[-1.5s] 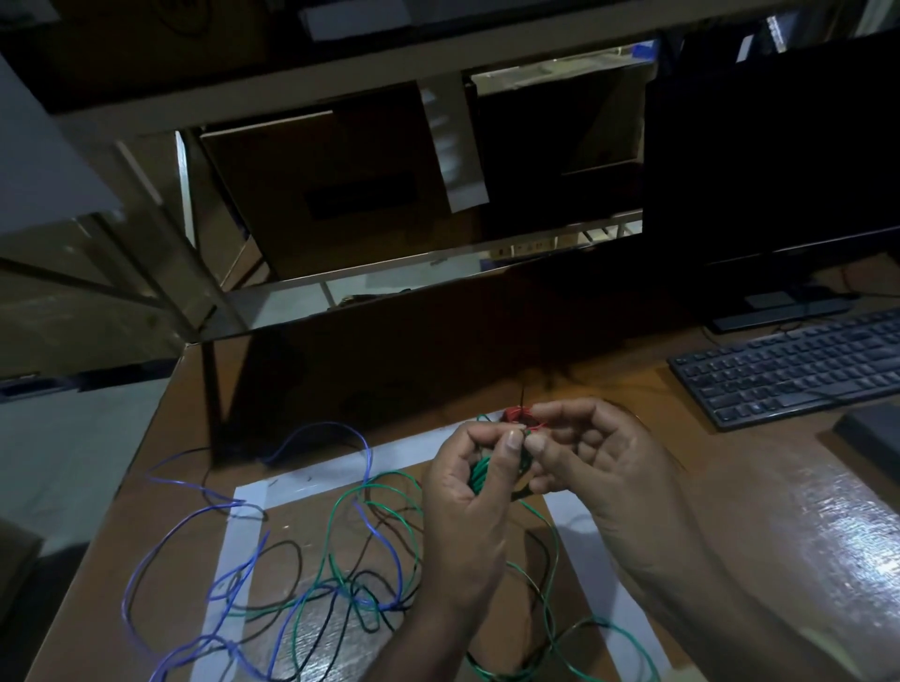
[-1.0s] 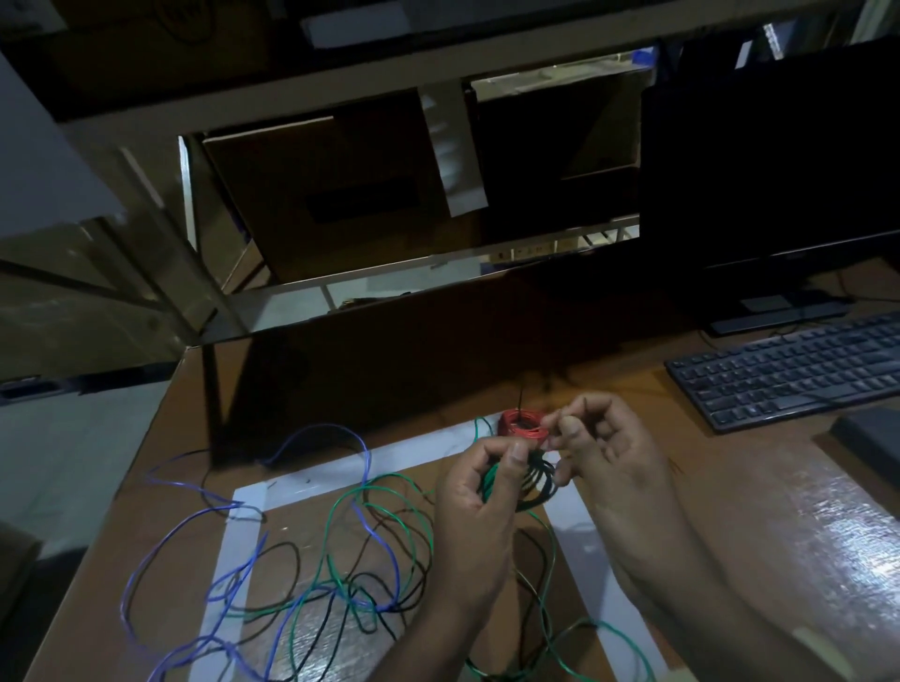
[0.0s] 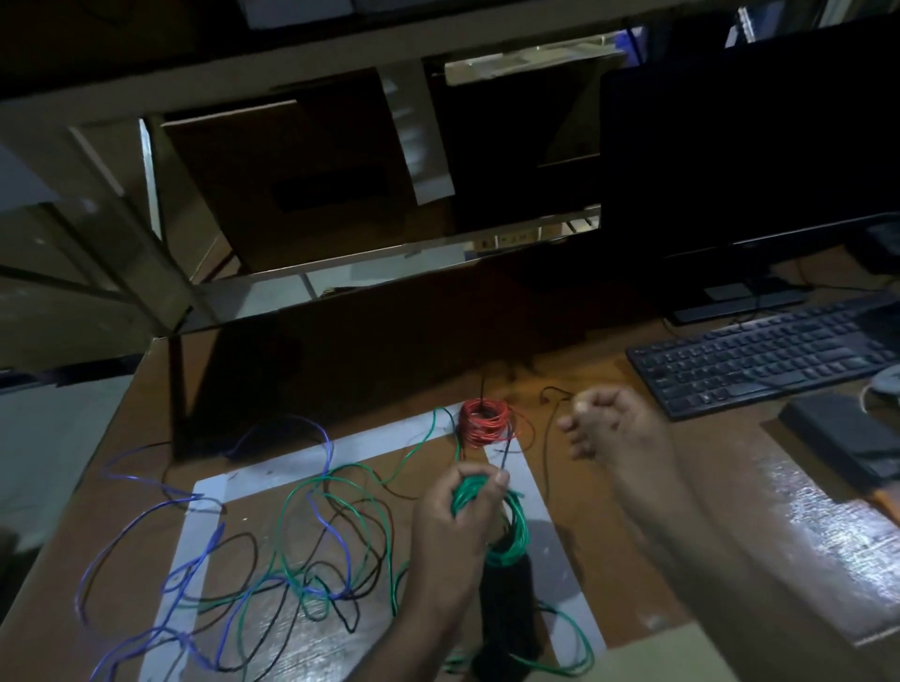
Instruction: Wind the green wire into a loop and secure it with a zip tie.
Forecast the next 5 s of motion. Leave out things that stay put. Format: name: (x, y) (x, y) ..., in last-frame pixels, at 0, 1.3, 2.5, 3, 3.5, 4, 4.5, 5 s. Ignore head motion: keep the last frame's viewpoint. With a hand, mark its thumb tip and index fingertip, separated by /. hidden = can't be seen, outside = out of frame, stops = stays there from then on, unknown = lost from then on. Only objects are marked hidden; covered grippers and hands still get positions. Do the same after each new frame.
small tied green wire coil: (494, 522) (561, 440) (496, 455) stops
long green wire with yellow tip: (380, 570) (380, 570) (380, 570) (343, 582) (257, 607) (256, 522) (248, 531) (270, 511)
left hand: (504, 467)/(505, 479) (499, 427)/(488, 413) (316, 510)/(326, 503) (205, 556)/(213, 547) (242, 466)/(255, 467) (119, 416)/(137, 395) (235, 511)/(281, 495) (302, 546)/(312, 501)
right hand: (581, 397)/(573, 398) (578, 414)/(575, 416) (411, 481)/(397, 463) (359, 451)/(350, 443) (239, 461)/(231, 439) (390, 469)/(380, 498) (274, 378)/(243, 411) (243, 376)/(206, 396)

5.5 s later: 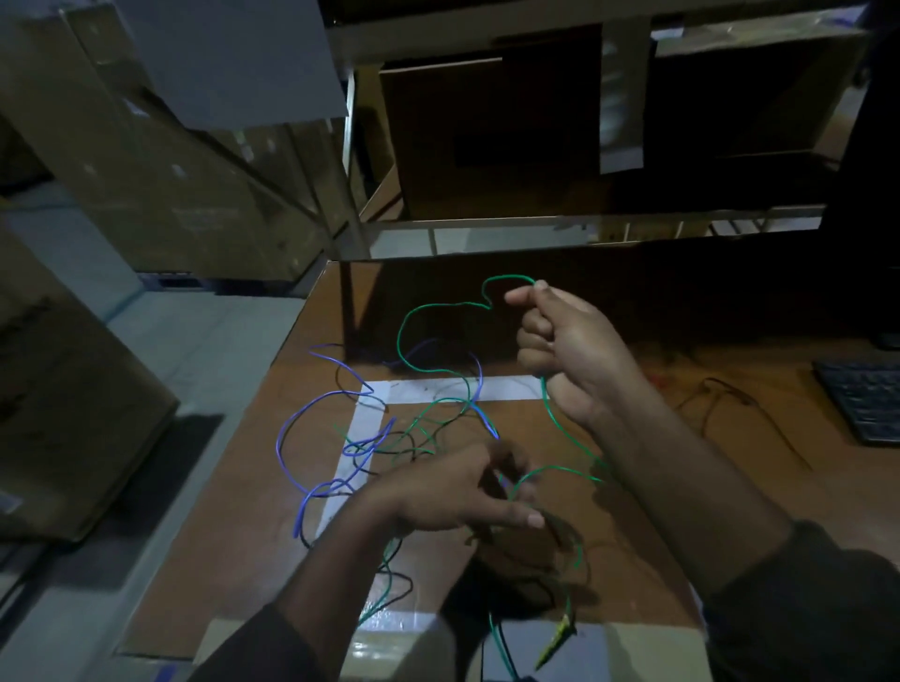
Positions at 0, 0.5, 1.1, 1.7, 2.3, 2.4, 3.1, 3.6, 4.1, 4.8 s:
long green wire with yellow tip: (520, 415) (511, 397) (468, 419) (474, 382) (495, 398) (502, 392) (495, 402) (488, 417) (510, 401) (469, 400)
left hand: (535, 513)/(532, 493) (491, 353)/(498, 384) (498, 368)/(490, 404) (429, 281)/(465, 295) (495, 353)/(469, 388) (482, 395)/(455, 424) (494, 266)/(499, 311) (504, 327)/(499, 368) (410, 346)/(395, 392) (432, 334)/(441, 368)
right hand: (539, 284)/(514, 296) (561, 357)/(542, 340) (495, 363)/(491, 379) (566, 384)/(535, 384) (626, 276)/(599, 306) (713, 261)/(671, 282) (552, 376)/(532, 239) (499, 360)/(481, 330) (656, 328)/(632, 341) (492, 343)/(486, 372)

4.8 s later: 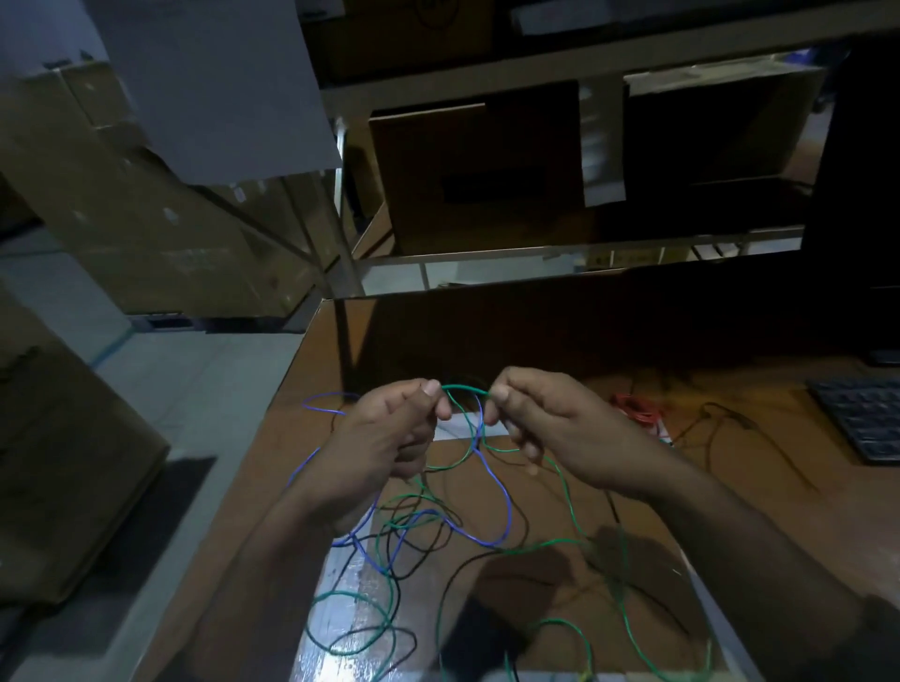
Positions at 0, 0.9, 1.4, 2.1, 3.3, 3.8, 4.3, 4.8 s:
long green wire with yellow tip: (478, 450) (450, 442) (526, 432) (464, 415) (497, 428) (444, 400) (487, 416) (437, 383)
left hand: (436, 381)/(446, 414) (407, 327)/(440, 337) (494, 395)/(526, 426) (481, 393)/(495, 427) (492, 405)/(519, 447) (424, 344)/(442, 366) (482, 395)/(493, 440) (409, 334)/(430, 353)
right hand: (495, 386)/(491, 415) (464, 469)/(471, 490) (534, 346)/(533, 371) (508, 416)/(511, 440) (555, 361)/(553, 399) (491, 467)/(496, 489) (522, 397)/(529, 406) (502, 460)/(507, 478)

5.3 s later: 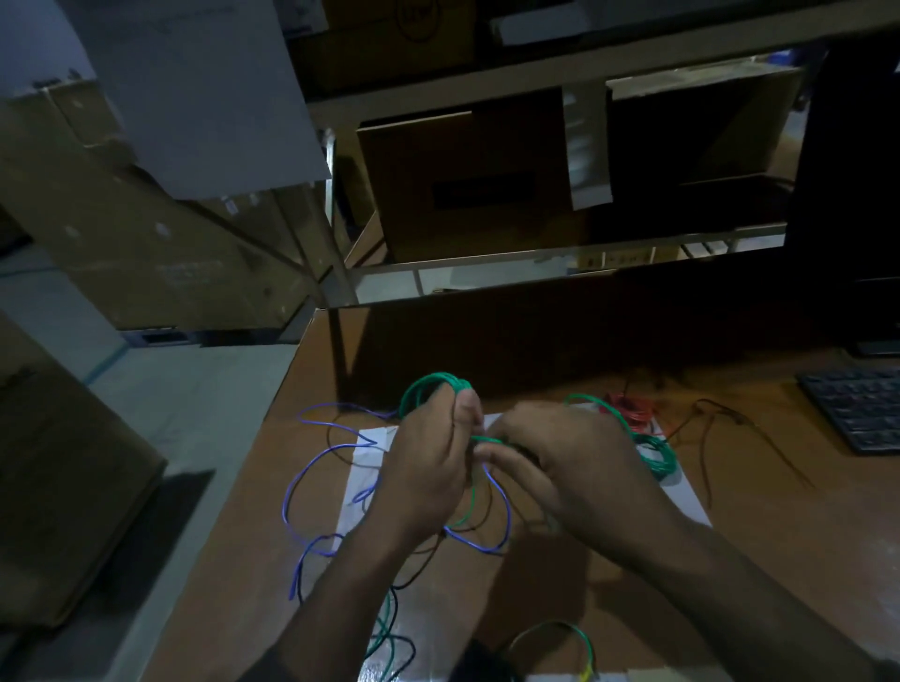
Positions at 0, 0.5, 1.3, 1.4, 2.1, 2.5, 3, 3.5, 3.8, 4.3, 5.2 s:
long green wire with yellow tip: (439, 402) (463, 431) (437, 377) (410, 354) (475, 415) (408, 370) (484, 414) (431, 376) (385, 361) (495, 421) (434, 396)
left hand: (465, 385)/(481, 422) (444, 387)/(440, 435) (399, 323)/(421, 349) (369, 307)/(392, 339) (468, 376)/(495, 420) (386, 327)/(403, 343) (476, 373)/(511, 422) (400, 334)/(424, 355) (408, 345)/(440, 361) (471, 376)/(492, 415) (462, 382)/(491, 390)
right hand: (481, 445)/(495, 449) (485, 449)/(485, 421) (501, 401)/(493, 431) (482, 421)/(485, 448) (505, 372)/(526, 404) (497, 471)/(509, 490) (524, 371)/(526, 379) (512, 413)/(505, 449) (484, 486)/(483, 505) (536, 365)/(541, 399) (502, 413)/(507, 432)

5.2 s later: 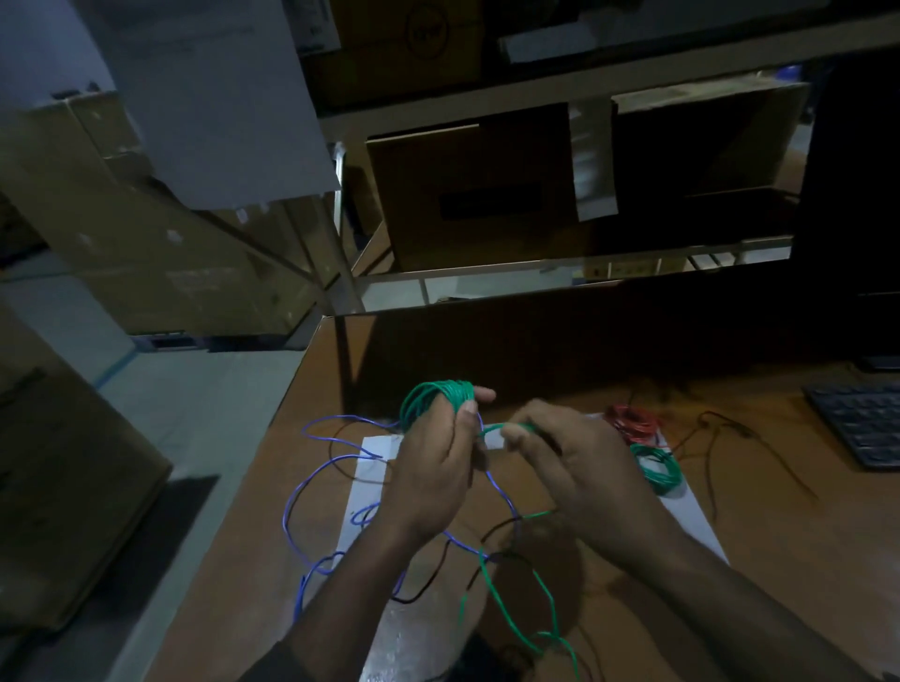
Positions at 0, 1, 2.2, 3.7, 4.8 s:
long green wire with yellow tip: (439, 405) (433, 400) (436, 411) (465, 407) (484, 419)
left hand: (466, 391)/(495, 400) (467, 394)/(483, 421) (475, 408)/(477, 430) (434, 370)/(458, 401) (443, 379)/(462, 417)
right hand: (506, 423)/(510, 442) (509, 444)/(486, 441) (497, 439)/(524, 490) (514, 385)/(511, 427) (482, 421)/(477, 447)

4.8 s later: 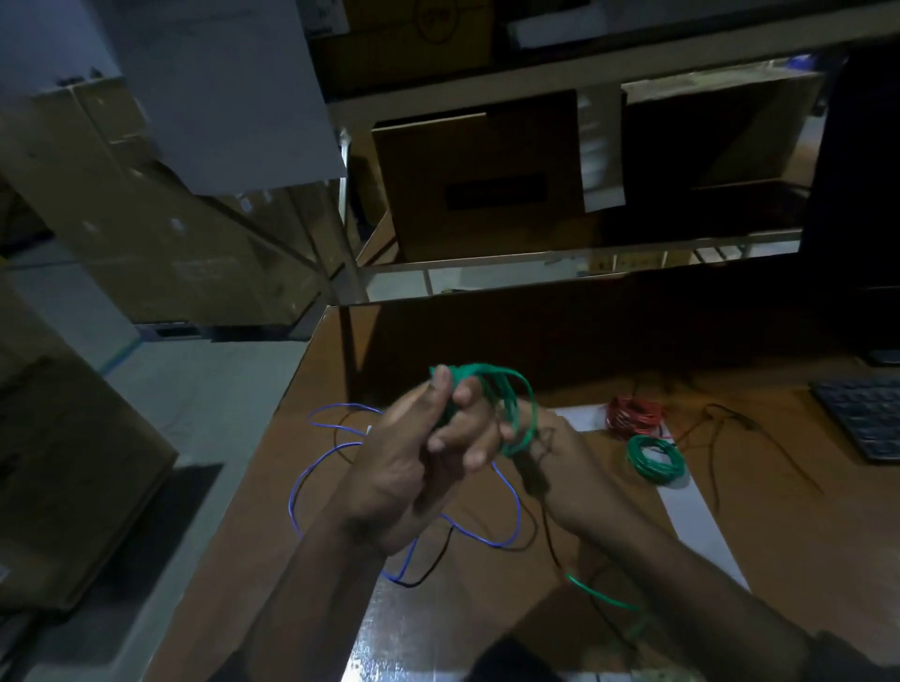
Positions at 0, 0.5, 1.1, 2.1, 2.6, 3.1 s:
long green wire with yellow tip: (491, 405) (410, 384) (466, 383) (460, 380) hidden hidden
left hand: (451, 364)/(469, 401) (443, 378)/(472, 399) (428, 350)/(456, 379) (416, 346)/(444, 375) unknown
right hand: (488, 408)/(483, 434) (475, 448)/(496, 468) (511, 396)/(502, 436) (512, 420)/(505, 436) unknown

